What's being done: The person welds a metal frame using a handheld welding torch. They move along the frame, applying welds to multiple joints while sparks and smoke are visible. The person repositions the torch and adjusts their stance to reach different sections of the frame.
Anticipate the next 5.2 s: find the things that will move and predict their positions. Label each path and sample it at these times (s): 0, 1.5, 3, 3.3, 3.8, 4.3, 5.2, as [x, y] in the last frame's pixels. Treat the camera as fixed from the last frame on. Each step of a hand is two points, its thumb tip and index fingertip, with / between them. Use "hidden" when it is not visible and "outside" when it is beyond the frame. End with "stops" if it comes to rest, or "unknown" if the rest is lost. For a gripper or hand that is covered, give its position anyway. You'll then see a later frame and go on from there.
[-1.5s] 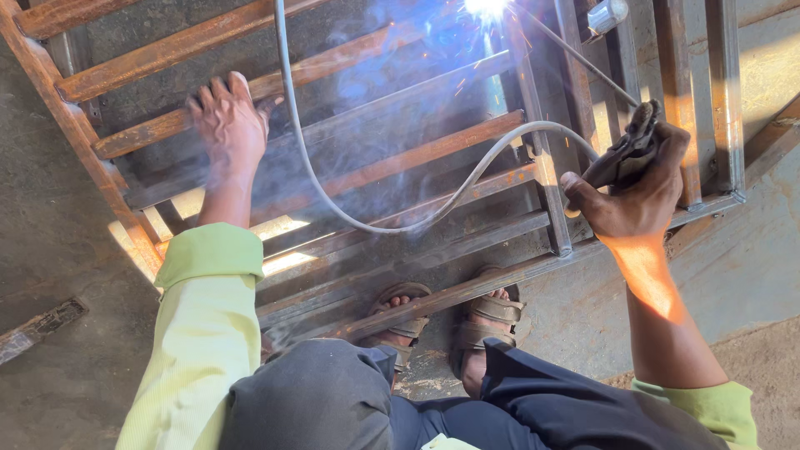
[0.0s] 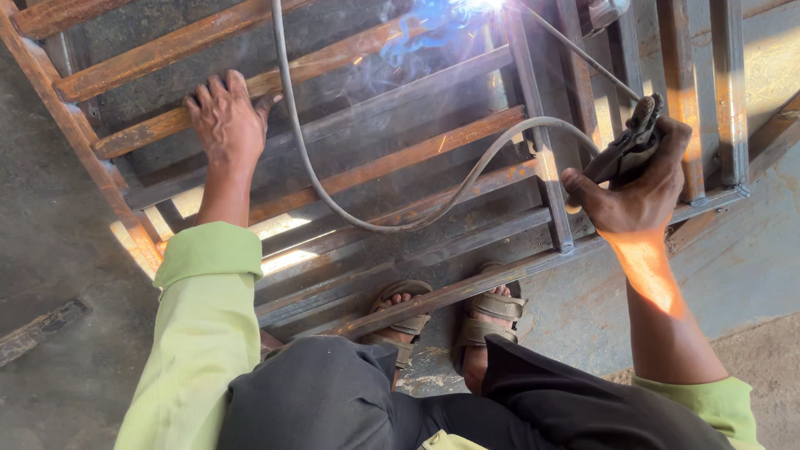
welding electrode holder with rod and cable: [628, 149] [625, 149] [624, 209] stops
left hand: [281, 98]/[231, 80] [282, 100]/[231, 79] [292, 148]/[272, 130] stops
right hand: [569, 170]/[643, 131] [567, 168]/[641, 131] [571, 221]/[639, 197] stops

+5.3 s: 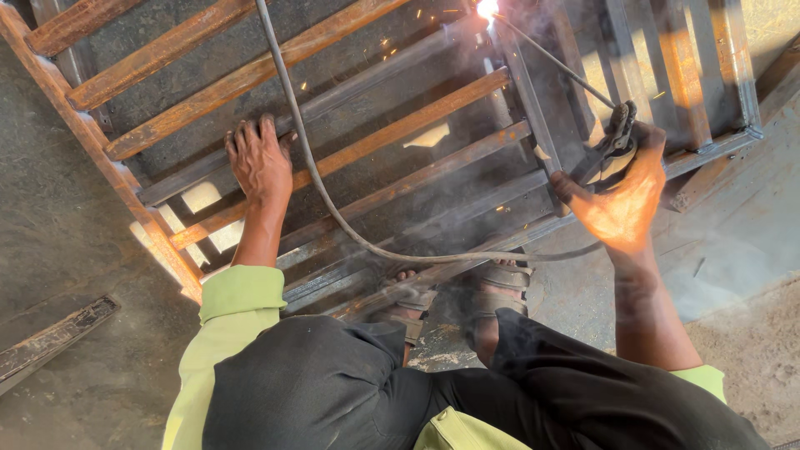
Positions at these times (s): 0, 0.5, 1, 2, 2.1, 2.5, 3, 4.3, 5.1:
welding electrode holder with rod and cable: [610, 150] [612, 148] [612, 149] [613, 148] [618, 151] [613, 148] [610, 149] [624, 213] [612, 207]
left hand: [285, 138]/[268, 117] [287, 141]/[266, 115] [286, 145]/[265, 115] [285, 147]/[266, 116] [292, 137]/[266, 115] [286, 146]/[267, 116] [285, 147]/[267, 117] [290, 136]/[267, 109] [322, 179]/[302, 172]
right hand: [559, 170]/[620, 138] [561, 171]/[623, 139] [559, 171]/[622, 137] [562, 173]/[625, 138] [565, 172]/[628, 138] [562, 169]/[623, 140] [556, 171]/[620, 138] [576, 223]/[630, 197] [562, 219]/[616, 194]

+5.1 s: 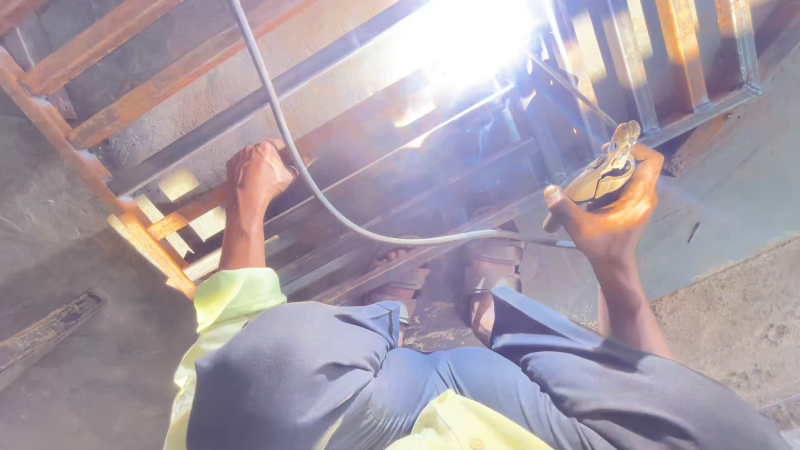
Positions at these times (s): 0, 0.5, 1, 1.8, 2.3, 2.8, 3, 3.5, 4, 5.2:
welding electrode holder with rod and cable: [602, 172] [600, 175] [600, 173] [608, 175] [602, 174] [603, 175] [602, 175] [603, 174] [602, 174] [624, 191]
right hand: [551, 188]/[607, 158] [548, 186]/[609, 156] [548, 186]/[606, 157] [557, 189]/[616, 159] [550, 191]/[606, 155] [548, 188]/[608, 156] [549, 190]/[606, 159] [550, 190]/[605, 157] [550, 188]/[605, 155] [577, 196]/[635, 172]

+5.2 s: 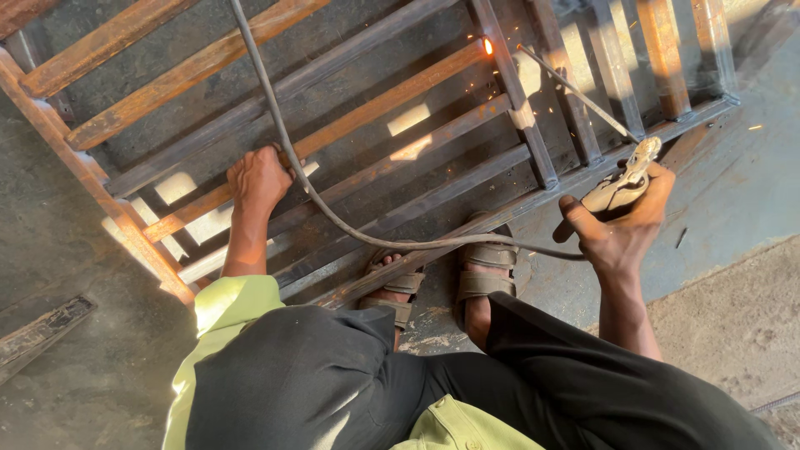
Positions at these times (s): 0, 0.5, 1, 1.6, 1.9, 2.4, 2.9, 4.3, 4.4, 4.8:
welding electrode holder with rod and cable: [614, 193] [602, 225] [600, 229] [602, 229] [601, 230] [601, 231] [601, 231] [603, 231] [620, 244] [613, 279]
right hand: [569, 197]/[624, 175] [563, 229]/[614, 205] [554, 233]/[613, 206] [558, 234]/[615, 207] [556, 235]/[615, 205] [554, 237]/[614, 206] [557, 238]/[613, 210] [562, 237]/[619, 209] [571, 243]/[632, 221] [572, 280]/[623, 259]

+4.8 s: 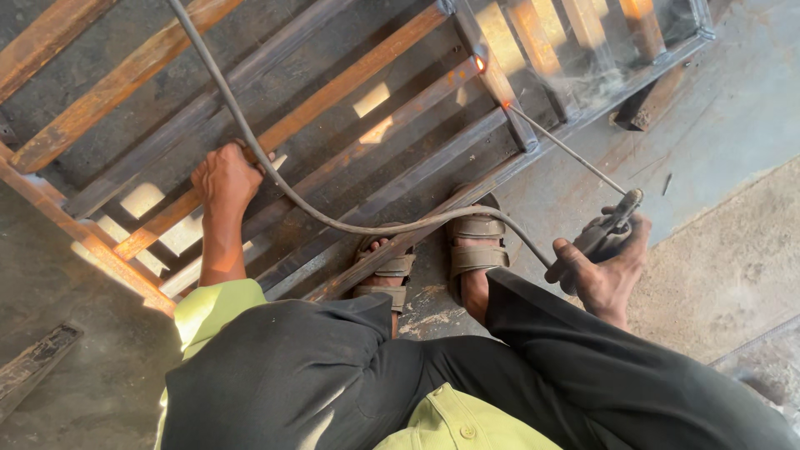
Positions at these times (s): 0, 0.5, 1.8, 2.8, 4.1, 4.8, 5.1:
welding electrode holder with rod and cable: [601, 236] [598, 234] [594, 234] [594, 239] [585, 231] stops
right hand: [561, 243]/[610, 215] [555, 240]/[606, 211] [551, 243]/[604, 212] [552, 248]/[601, 220] [546, 237]/[598, 211] [542, 238]/[597, 209] [540, 239]/[597, 212]

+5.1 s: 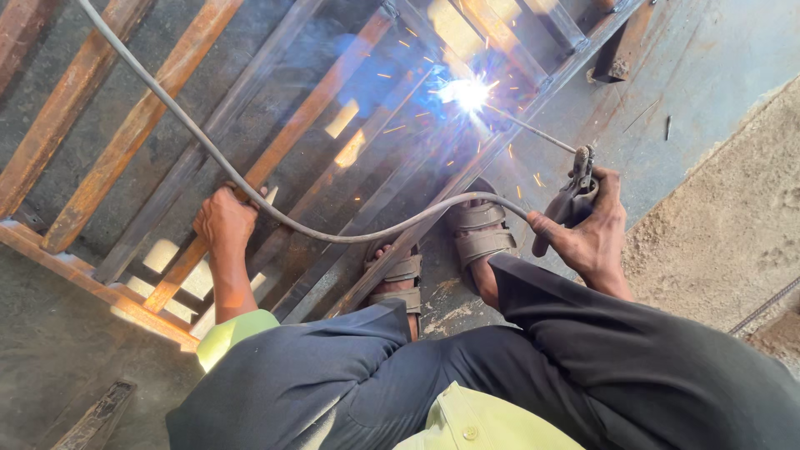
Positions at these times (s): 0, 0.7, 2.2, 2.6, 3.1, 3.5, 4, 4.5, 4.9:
welding electrode holder with rod and cable: [571, 200] [570, 200] [610, 163] outside outside outside outside outside outside
left hand: [267, 190]/[241, 194] [268, 189]/[240, 192] [266, 194]/[224, 187] [248, 211]/[204, 207] [283, 180]/[259, 180] [278, 186]/[282, 189] [300, 194]/[297, 195] [289, 187]/[283, 197] [291, 189]/[287, 194]
right hand: [531, 215]/[583, 175] [532, 215]/[581, 176] [569, 167]/[625, 119] [471, 54]/outside [0, 140]/outside outside outside outside [0, 160]/outside

